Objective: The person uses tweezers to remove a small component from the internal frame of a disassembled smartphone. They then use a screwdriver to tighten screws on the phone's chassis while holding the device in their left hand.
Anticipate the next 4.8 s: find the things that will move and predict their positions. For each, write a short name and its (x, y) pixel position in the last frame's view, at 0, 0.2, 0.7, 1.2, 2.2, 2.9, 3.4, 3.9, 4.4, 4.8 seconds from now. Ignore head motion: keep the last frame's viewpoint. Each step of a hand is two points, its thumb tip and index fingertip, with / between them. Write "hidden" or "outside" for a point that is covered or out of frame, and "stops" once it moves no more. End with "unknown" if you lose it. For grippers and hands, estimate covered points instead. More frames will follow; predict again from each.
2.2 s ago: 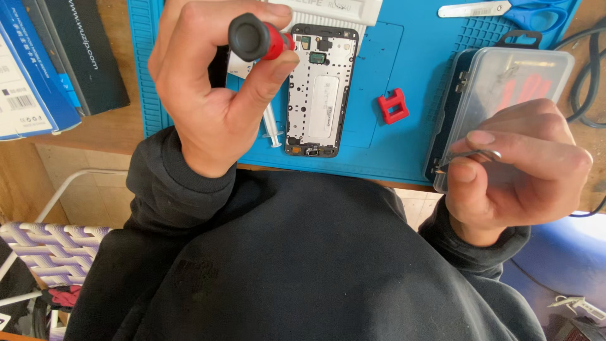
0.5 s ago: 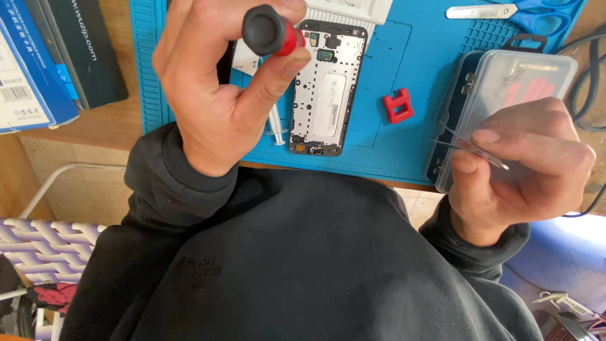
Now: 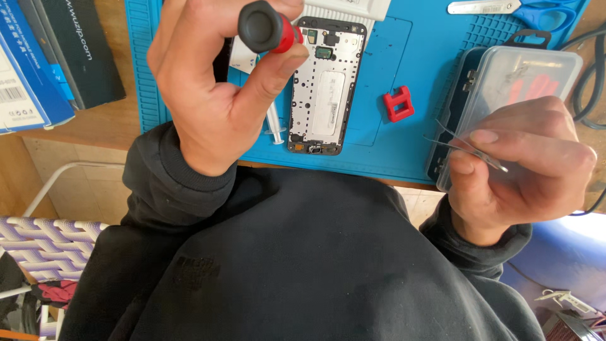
red and black precision screwdriver: (281, 33) (281, 34) (271, 54) (290, 34) (249, 40) (242, 55) (228, 48) (258, 61) (259, 63) (245, 52)
curved metal tweezers: (468, 147) (467, 149) (465, 150) (463, 150) (414, 23) (393, 41) (368, 43) (369, 41) (380, 43) (385, 49)
left hand: (297, 52)/(284, 25) (297, 49)/(282, 33) (305, 68)/(265, 38) (285, 53)/(293, 28) (269, 53)/(278, 27) (294, 62)/(253, 34) (287, 51)/(236, 24) (299, 62)/(256, 58) (304, 65)/(262, 45) (299, 58)/(259, 42)
right hand: (461, 151)/(492, 140) (460, 147)/(487, 140) (457, 150)/(486, 140) (453, 152)/(479, 140) (401, 42)/(426, 22) (387, 60)/(417, 21) (363, 60)/(390, 26) (359, 54)/(385, 34) (372, 58)/(392, 28) (364, 49)/(391, 37)

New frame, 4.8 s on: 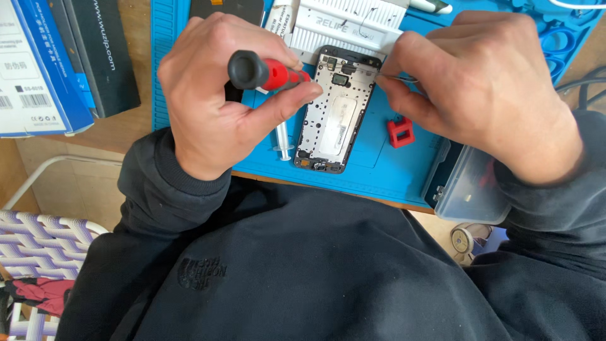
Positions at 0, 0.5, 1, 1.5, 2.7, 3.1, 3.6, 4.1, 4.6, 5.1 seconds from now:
red and black precision screwdriver: (274, 74) (279, 64) (281, 67) (286, 67) (285, 67) (286, 67) (275, 71) (278, 56) stops
curved metal tweezers: (398, 78) (392, 73) (366, 71) (371, 64) (371, 64) (369, 68) (399, 36) (414, 35) (409, 40) (405, 43)
left hand: (324, 84)/(288, 66) (320, 83)/(284, 66) (325, 83)/(284, 66) (319, 86)/(284, 67) (325, 83)/(289, 67) (326, 85)/(290, 70) (311, 84)/(295, 57) (319, 76)/(301, 45) (324, 76)/(303, 50) (319, 81)/(301, 50)
right hand: (377, 75)/(404, 67) (377, 85)/(383, 49) (361, 77)/(381, 65) (358, 72)/(386, 58) (359, 75)/(390, 56) (365, 66)/(407, 71) (383, 44)/(403, 23) (401, 39)/(430, 22) (399, 45)/(422, 28) (389, 56)/(417, 28)

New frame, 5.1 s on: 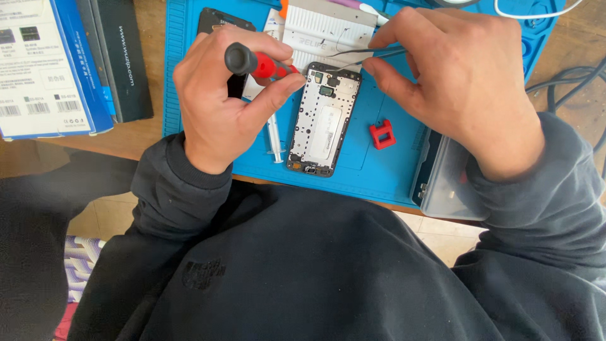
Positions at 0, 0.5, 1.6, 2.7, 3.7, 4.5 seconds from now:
red and black precision screwdriver: (264, 65) (268, 66) (294, 43) (290, 40) (295, 45) (296, 65)
curved metal tweezers: (377, 53) (376, 56) (375, 59) (372, 62) (373, 62) (414, 17)
left hand: (298, 82)/(281, 56) (303, 82)/(284, 56) (319, 66)/(271, 1) (315, 67)/(265, 9) (291, 79)/(279, 25) (303, 83)/(267, 43)
right hand: (364, 65)/(385, 40) (368, 63)/(383, 46) (364, 65)/(381, 46) (367, 66)/(382, 49) (366, 66)/(382, 52) (408, 25)/(451, 40)

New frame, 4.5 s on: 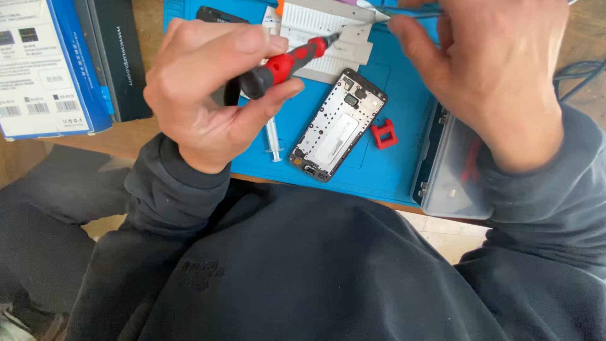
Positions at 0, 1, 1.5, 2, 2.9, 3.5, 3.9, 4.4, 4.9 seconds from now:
red and black precision screwdriver: (289, 63) (276, 70) (285, 69) (281, 69) (318, 82) (316, 75) (308, 82) (293, 89) (296, 90)
curved metal tweezers: (412, 12) (364, 57) (369, 43) (367, 50) (368, 56) (366, 68) (362, 80) (348, 87) (352, 88)
left hand: (297, 80)/(257, 40) (281, 85)/(252, 41) (294, 86)/(268, 43) (290, 89)/(263, 41) (324, 87)/(319, 66) (312, 78)/(310, 69) (312, 92)/(300, 85) (307, 111)/(282, 93) (293, 110)/(281, 94)
right hand: (406, 20)/(451, 35) (383, 60)/(385, 59) (386, 47)/(401, 50) (384, 55)/(397, 46) (380, 58)/(396, 50) (370, 74)/(371, 55) (363, 83)/(369, 71) (357, 81)/(383, 83) (362, 88)/(379, 83)

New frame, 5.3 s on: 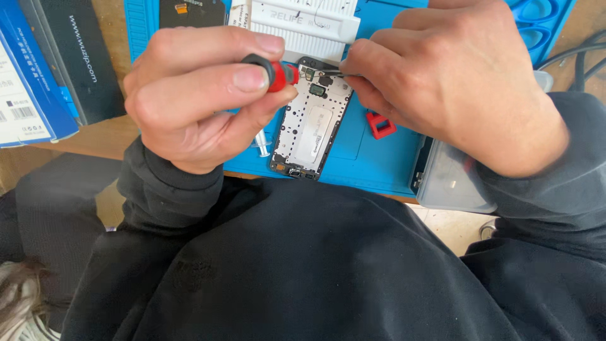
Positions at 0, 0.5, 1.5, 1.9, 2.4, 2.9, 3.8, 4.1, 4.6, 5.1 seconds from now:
red and black precision screwdriver: (276, 75) (267, 73) hidden hidden (176, 86) stops
curved metal tweezers: (335, 73) (334, 72) (383, 9) (381, 15) (382, 17) (380, 21) (378, 27) (378, 29) (378, 31) (378, 35)
disassembled smartphone frame: (312, 119) (312, 119) (312, 119) (312, 119) (312, 119) (312, 119) (312, 119) (309, 124) (299, 121) (298, 122)
white ridged plastic tray: (305, 20) (305, 20) (305, 20) (305, 20) (305, 20) (305, 20) (305, 20) (305, 20) (311, 10) (312, 10)
left hand: (290, 93)/(254, 83) (277, 85)/(233, 81) (296, 38)/(297, 52) (296, 44)/(281, 73) (301, 53)/(296, 55) (306, 52)/(293, 73) (294, 52)/(276, 72) (295, 57)/(281, 70) (273, 51)/(264, 61) (271, 56)/(260, 66)
right hand: (349, 65)/(389, 74) (352, 57)/(395, 78) (379, 14)/outside (371, 24)/outside (371, 25)/(401, 1) (369, 31)/(400, 1) (363, 40)/(395, 13) (364, 37)/(400, 15) (363, 40)/(399, 17) (362, 44)/(396, 19)

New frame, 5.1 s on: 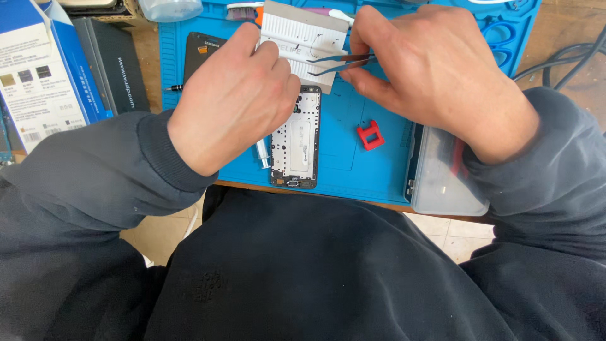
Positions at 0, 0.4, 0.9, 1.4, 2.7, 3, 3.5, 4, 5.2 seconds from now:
red and black precision screwdriver: (177, 88) (177, 88) (177, 88) (177, 88) (238, 77) (227, 79) (283, 46) (255, 56) (251, 62)
curved metal tweezers: (357, 61) (359, 62) (354, 71) (358, 51) (376, 48) (365, 67) (335, 96) stops
disassembled smartphone frame: (295, 136) (295, 136) (295, 136) (293, 173) (292, 134) stops
left hand: (272, 83)/(263, 91) (272, 85)/(260, 94) (273, 84)/(264, 92) (325, 114)/(322, 126) (256, 73)/(244, 62) (251, 68)/(229, 66) (262, 88)/(232, 82) (282, 109)/(255, 82) (282, 106)/(258, 80)
right hand: (346, 69)/(370, 47) (348, 71)/(368, 49) (349, 81)/(367, 59) (357, 61)/(374, 45) (371, 56)/(380, 42) (351, 72)/(371, 34) (319, 46)/(336, 23) (293, 40)/(310, 34) (285, 43)/(301, 34)

